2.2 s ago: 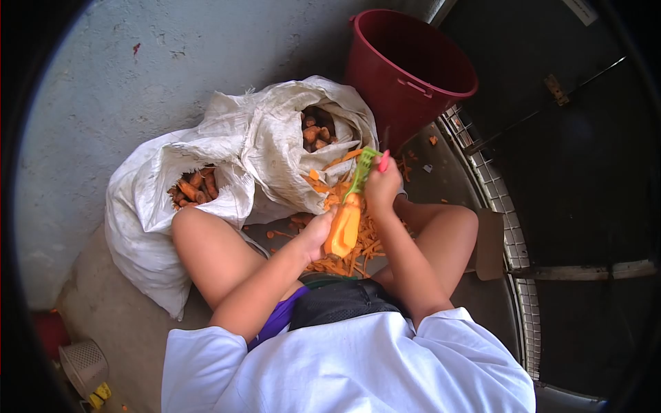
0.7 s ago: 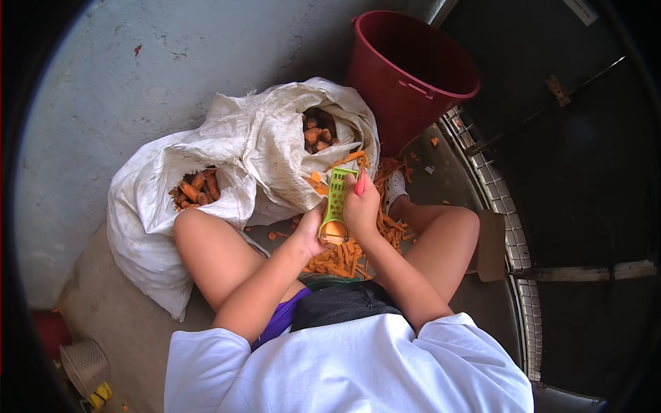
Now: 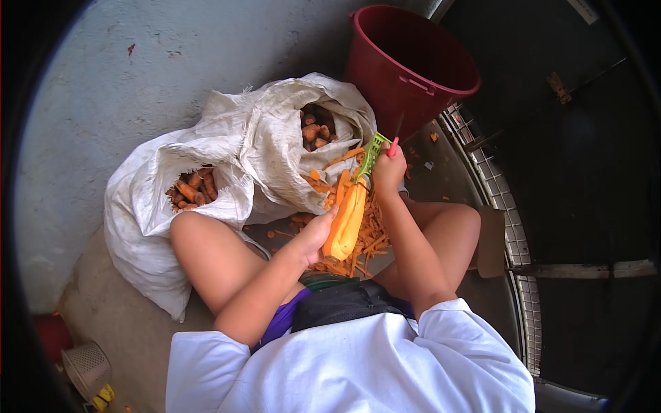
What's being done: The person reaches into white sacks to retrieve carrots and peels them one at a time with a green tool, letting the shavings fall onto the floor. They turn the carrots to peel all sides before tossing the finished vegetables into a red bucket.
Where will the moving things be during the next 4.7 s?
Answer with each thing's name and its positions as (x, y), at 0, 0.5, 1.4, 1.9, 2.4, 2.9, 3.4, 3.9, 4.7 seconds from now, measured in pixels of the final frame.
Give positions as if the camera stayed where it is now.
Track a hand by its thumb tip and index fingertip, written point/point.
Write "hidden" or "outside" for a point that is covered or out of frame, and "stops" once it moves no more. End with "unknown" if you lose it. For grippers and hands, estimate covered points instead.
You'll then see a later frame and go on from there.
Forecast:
orange carrot: (346, 220) (339, 215) (338, 210) (339, 218) (350, 224) (353, 217) (341, 206) (351, 216) (321, 240)
green peeler: (370, 158) (389, 189) (368, 234) (365, 237) (355, 253) (377, 230) (367, 230) (371, 232) (366, 244)
pink-handled knife: (395, 144) (401, 165) (369, 211) (368, 214) (377, 203) (385, 193) (368, 204) (372, 202) (353, 225)
left hand: (338, 204)/(357, 215) (347, 223)/(348, 213) (345, 226)/(335, 215) (343, 229)/(333, 215) (365, 236)/(363, 220) (331, 217)/(339, 203) (341, 231)/(336, 219) (353, 249)/(355, 228) (300, 243)/(303, 228)
right hand: (386, 142)/(384, 147) (393, 170)/(393, 174) (369, 220)/(372, 219) (366, 221)/(366, 219) (341, 232)/(338, 224) (370, 198)/(359, 198) (363, 212)/(365, 210) (368, 210)/(369, 210) (358, 230)/(363, 231)

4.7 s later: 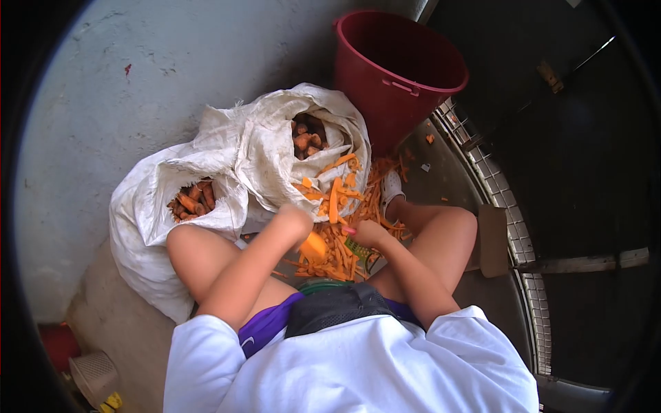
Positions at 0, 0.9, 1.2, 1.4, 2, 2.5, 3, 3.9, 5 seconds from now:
green peeler: (359, 248) (354, 250) (355, 251) (355, 251) (356, 256) (353, 253) (351, 247) (350, 246) (350, 228)
pink-handled knife: (346, 229) (340, 232) (341, 232) (341, 233) (345, 237) (344, 233) (344, 228) (343, 229) (356, 208)
left hand: (290, 248)/(294, 234) (165, 180)/(162, 170) (186, 201)/(186, 195) (174, 235)/(168, 222) (148, 215)/(142, 204) (161, 206)/(159, 205) (156, 196)/(150, 193) (152, 196)/(148, 193) (251, 167)/(270, 170)
right hand: (351, 235)/(356, 235) (346, 237)/(350, 237) (346, 238)/(350, 238) (345, 241)/(350, 239) (347, 244)/(351, 240) (343, 240)/(349, 238) (342, 233)/(347, 230) (341, 233)/(348, 231) (346, 212)/(346, 212)

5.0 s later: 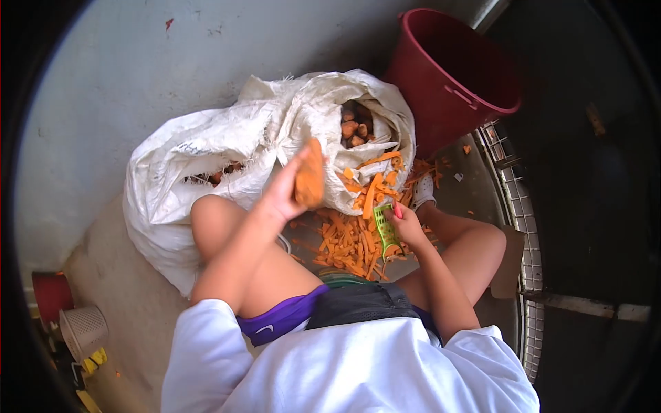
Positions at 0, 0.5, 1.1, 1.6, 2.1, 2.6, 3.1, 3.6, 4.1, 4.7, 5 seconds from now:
orange carrot: (310, 176) (365, 225) (366, 240) (362, 235) (378, 247) (364, 239) stops
green peeler: (387, 229) (405, 210) (375, 218) (385, 207) (434, 186) (374, 211) (374, 201) (445, 191) (370, 206) (374, 204) (383, 190)
pink-handled knife: (397, 210) (433, 195) (401, 196) (419, 191) (463, 183) (401, 193) (401, 187) (470, 190) (398, 188) (400, 188) (415, 177)
left hand: (305, 151)/(323, 157) (362, 205)/(378, 213) (363, 213)/(381, 218) (361, 210)/(379, 217) (380, 227)/(393, 243) (366, 212)/(382, 218) (362, 204)/(378, 215) (356, 217)/(372, 227) (359, 208)/(374, 211) (363, 210)/(377, 216) (363, 211)/(376, 226)
right hand: (386, 212)/(386, 212) (421, 188)/(412, 187) (390, 193)/(386, 197) (405, 183)/(397, 189) (454, 175)/(446, 178) (390, 189)/(390, 196) (390, 182)/(390, 191) (462, 183)/(455, 186) (387, 182)/(382, 186) (390, 183)/(390, 190) (405, 172)/(402, 178)

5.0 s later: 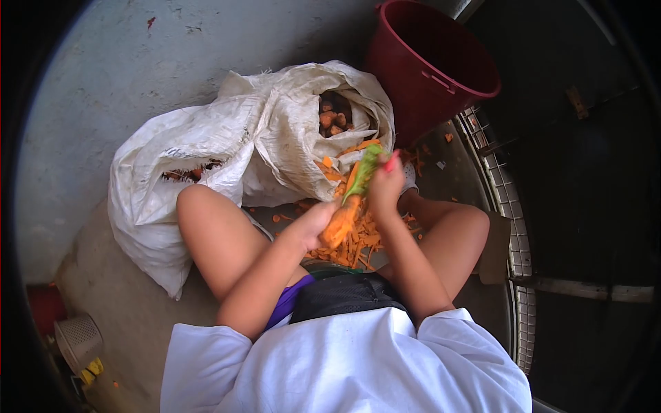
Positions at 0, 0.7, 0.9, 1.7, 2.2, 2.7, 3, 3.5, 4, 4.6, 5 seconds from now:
orange carrot: (341, 222) (340, 220) (341, 219) (342, 221) (346, 215) (342, 217) (339, 219) (341, 218) (341, 208) (341, 208) (338, 221)
green peeler: (362, 174) (347, 192) (354, 184) (347, 192) (398, 162) (348, 190) (343, 193) (348, 191) (383, 170) (362, 185) (344, 194)
pink-handled knife: (393, 160) (374, 173) (379, 168) (372, 172) (427, 155) (374, 169) (372, 174) (372, 172) (415, 158) (393, 169) (371, 176)
left hand: (342, 196)/(356, 211) (337, 191)/(352, 198) (341, 191)/(355, 201) (341, 190)/(356, 194) (352, 197)/(361, 207) (338, 184)/(356, 190) (333, 180)/(351, 186) (339, 184)/(357, 192) (340, 186)/(354, 197) (340, 182)/(357, 188) (339, 188)/(355, 190)
right hand: (383, 155)/(380, 162) (360, 167)/(357, 174) (367, 163)/(366, 171) (359, 166)/(356, 174) (417, 149)/(409, 155) (362, 163)/(360, 172) (359, 164)/(357, 174) (360, 166)/(357, 173) (403, 149)/(395, 155) (379, 161)/(373, 167) (358, 167)/(358, 178)

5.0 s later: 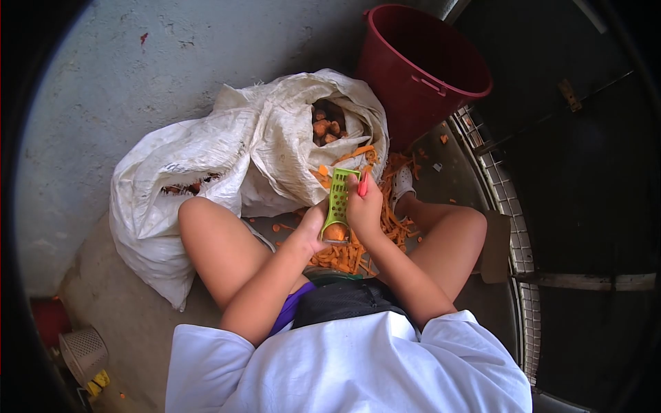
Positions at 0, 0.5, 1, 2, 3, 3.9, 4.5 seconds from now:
orange carrot: (335, 228) (337, 226) (356, 230) (344, 225) (345, 217) (363, 217) (348, 218)
green peeler: (339, 201) (343, 199) (410, 157) (351, 198) (353, 189) (408, 154) (354, 189)
pink-handled knife: (364, 183) (369, 181) (437, 153) (377, 180) (381, 170) (438, 149) (380, 170)
left hand: (334, 196)/(350, 197) (333, 197)/(349, 197) (354, 207)/(372, 221) (341, 195)/(357, 199) (336, 188)/(352, 189) (353, 201)/(372, 212) (344, 194)/(359, 196)
right hand: (351, 175)/(351, 185) (357, 175)/(355, 183) (427, 147)/(421, 154) (364, 172)/(361, 180) (366, 163)/(363, 174) (428, 141)/(421, 148) (366, 164)/(363, 171)

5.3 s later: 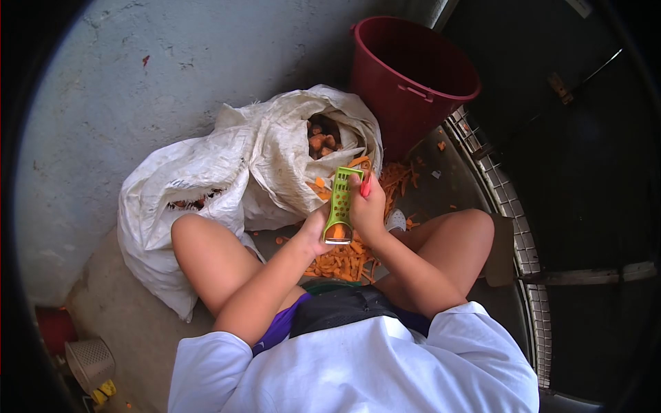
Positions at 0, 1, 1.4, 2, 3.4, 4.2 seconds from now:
orange carrot: (338, 229) (338, 227) (353, 225) (331, 194) (316, 201) (337, 205)
green peeler: (341, 201) (345, 201) (399, 163) (366, 213) (349, 236) (363, 217)
pink-handled knife: (367, 183) (370, 182) (427, 156) (361, 185) (339, 203) (373, 176)
left hand: (336, 198)/(351, 200) (332, 193)/(354, 202) (350, 210)/(363, 224) (340, 205)/(333, 194) (316, 194)/(321, 186) (330, 224)/(329, 213)
right hand: (353, 176)/(352, 184) (358, 175)/(357, 185) (416, 148)/(411, 157) (363, 196)/(366, 193) (338, 215)/(342, 217) (360, 184)/(354, 188)

